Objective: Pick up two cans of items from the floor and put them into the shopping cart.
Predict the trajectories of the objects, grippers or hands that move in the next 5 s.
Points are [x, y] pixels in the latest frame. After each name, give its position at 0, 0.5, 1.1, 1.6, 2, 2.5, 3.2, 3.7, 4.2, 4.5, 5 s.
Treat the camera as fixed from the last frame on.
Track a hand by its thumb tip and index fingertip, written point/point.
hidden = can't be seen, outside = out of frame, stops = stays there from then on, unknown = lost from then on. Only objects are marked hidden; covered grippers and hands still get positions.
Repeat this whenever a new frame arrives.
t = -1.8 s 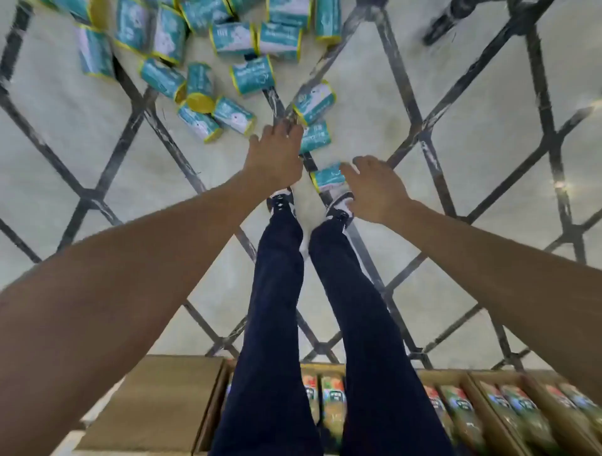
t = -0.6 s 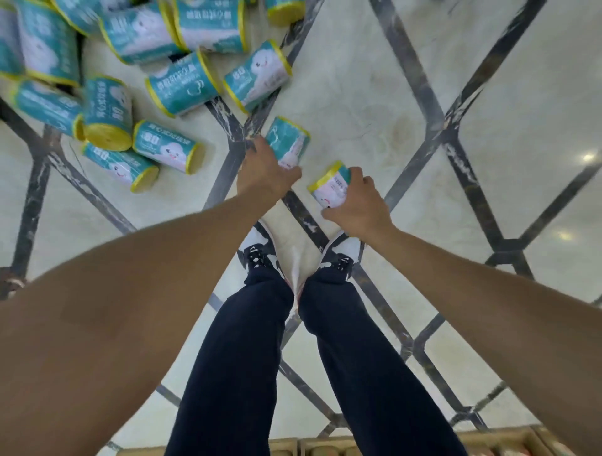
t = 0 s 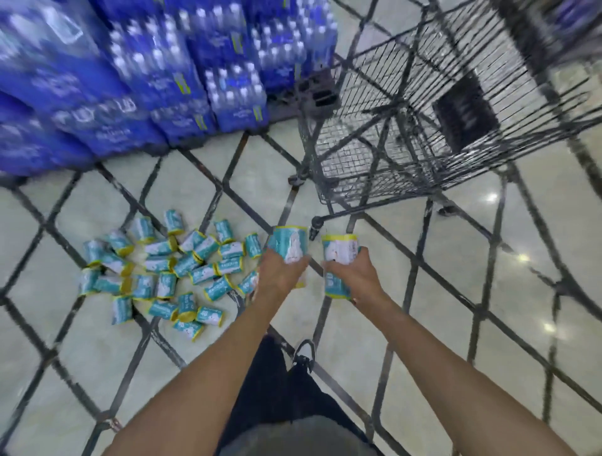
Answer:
teal can with yellow rims: [288, 254] [362, 145] [407, 74] [383, 107] [379, 119] [390, 120] stops
teal can with yellow rims: [340, 265] [421, 153] [454, 79] [411, 107] [402, 115] stops
left hand: [310, 256]/[290, 256] [379, 149]/[353, 154] [419, 74]/[393, 88] [396, 105]/[374, 118] [391, 117]/[363, 124] [403, 89]/[385, 84] [408, 119]/[378, 115] [256, 294]/[228, 294] [199, 335]/[182, 335] [199, 319]/[187, 326] [209, 308]/[201, 320]
right hand: [319, 261]/[344, 254] [399, 150]/[418, 148] [437, 76]/[454, 79] [401, 104]/[417, 105] [393, 115]/[410, 111] [424, 82]/[426, 73] [448, 85]/[438, 66] [299, 246]/[284, 221] [240, 290]/[228, 271] [234, 288]/[222, 274] [246, 291]/[234, 278]

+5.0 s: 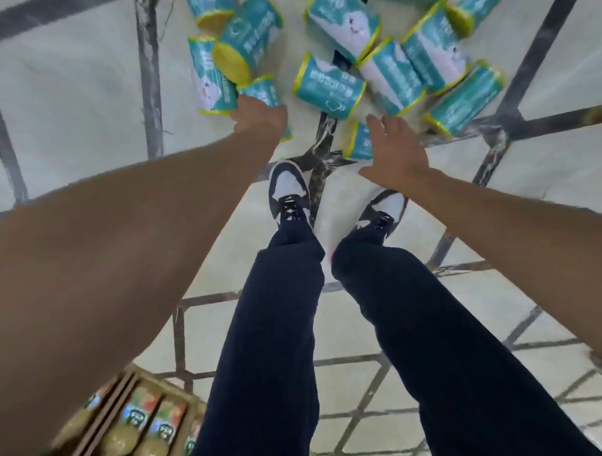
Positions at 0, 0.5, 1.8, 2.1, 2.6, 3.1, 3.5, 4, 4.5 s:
teal can with yellow rims: [264, 105] [259, 111] hidden hidden hidden hidden outside outside outside
teal can with yellow rims: [369, 142] [372, 138] hidden hidden hidden outside outside outside outside

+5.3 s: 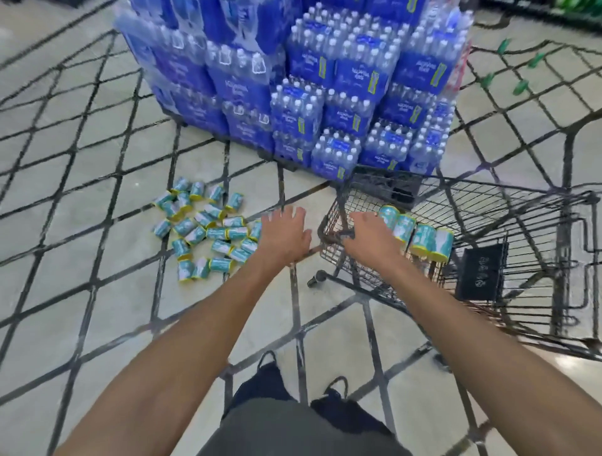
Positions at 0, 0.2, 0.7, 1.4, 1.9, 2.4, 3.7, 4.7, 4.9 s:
teal can with yellow rims: [221, 265] [221, 265] [221, 265] [221, 265] [221, 265] [221, 269] [176, 195] [351, 251] [374, 248]
teal can with yellow rims: [240, 255] [240, 255] [240, 255] [240, 255] [240, 255] [237, 259] [223, 210] [405, 281] [429, 274]
left hand: [309, 230]/[298, 214] [241, 243]/[234, 229] [143, 250]/[139, 238] [195, 240]/[195, 230] [219, 268]/[221, 256] [220, 277]/[221, 264] [190, 189]/[176, 194] [375, 250]/[346, 242] [397, 244]/[368, 240]
right hand: [346, 238]/[353, 222] [283, 242]/[294, 220] [192, 249]/[201, 232] [215, 236]/[222, 227] [233, 260]/[241, 250] [234, 266]/[239, 252] [205, 199]/[233, 204] [390, 267]/[420, 275] [415, 260]/[445, 266]

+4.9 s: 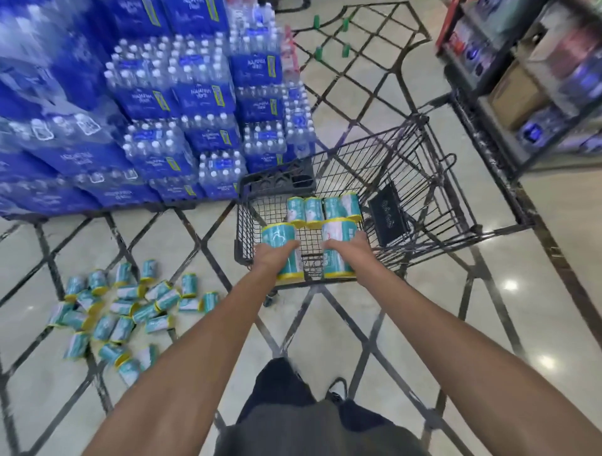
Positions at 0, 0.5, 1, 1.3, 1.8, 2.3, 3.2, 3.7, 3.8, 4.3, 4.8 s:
teal can with yellow rims: [282, 252] [300, 214] [329, 234] [331, 236] [337, 235] stops
teal can with yellow rims: [340, 247] [345, 211] [355, 233] stops
left hand: [299, 238]/[275, 246] [314, 206]/[294, 213] [338, 227]/[317, 234] [341, 227]/[322, 237] [343, 229]/[329, 236] [324, 208]/[313, 204] [159, 337]/[143, 332] [65, 378]/[51, 366] [70, 366]/[55, 356] [121, 324]/[115, 313] [156, 331]/[158, 315]
right hand: [320, 243]/[349, 233] [326, 205]/[350, 205] [342, 227]/[364, 226] [343, 230]/[360, 229] [348, 231]/[360, 227] [348, 207]/[355, 201] [202, 306]/[208, 284] [110, 336]/[125, 314] [111, 329]/[125, 309] [139, 297]/[151, 286] [181, 314]/[190, 298]

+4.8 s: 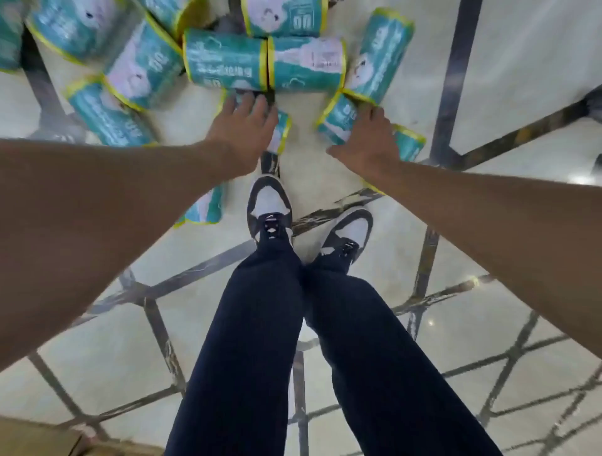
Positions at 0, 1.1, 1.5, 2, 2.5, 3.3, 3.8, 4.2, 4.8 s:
teal can with yellow rims: [256, 122] hidden hidden hidden hidden outside outside outside outside
teal can with yellow rims: [348, 124] hidden hidden hidden hidden outside outside outside outside

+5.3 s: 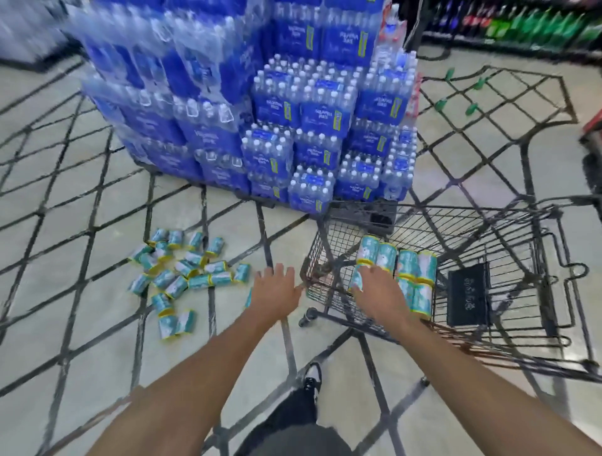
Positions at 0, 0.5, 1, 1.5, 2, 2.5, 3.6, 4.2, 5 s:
teal can with yellow rims: [198, 281] [198, 281] [198, 281] [198, 281] [198, 281] [201, 285] [163, 232] [237, 276] [339, 240]
teal can with yellow rims: [221, 278] [221, 278] [221, 278] [221, 278] [221, 278] [222, 284] [212, 231] [294, 277] [376, 257]
left hand: [299, 285]/[288, 274] [136, 326]/[129, 317] [117, 288]/[114, 283] [168, 269]/[166, 263] [198, 288]/[197, 274] [201, 294]/[201, 279] [172, 226]/[152, 228] [253, 272]/[235, 270] [354, 238]/[331, 235]
right hand: [353, 284]/[362, 277] [204, 301]/[215, 283] [162, 282]/[174, 269] [187, 262]/[196, 251] [212, 282]/[214, 270] [219, 291]/[219, 280] [196, 225]/[218, 226] [273, 260]/[302, 267] [363, 241]/[387, 252]

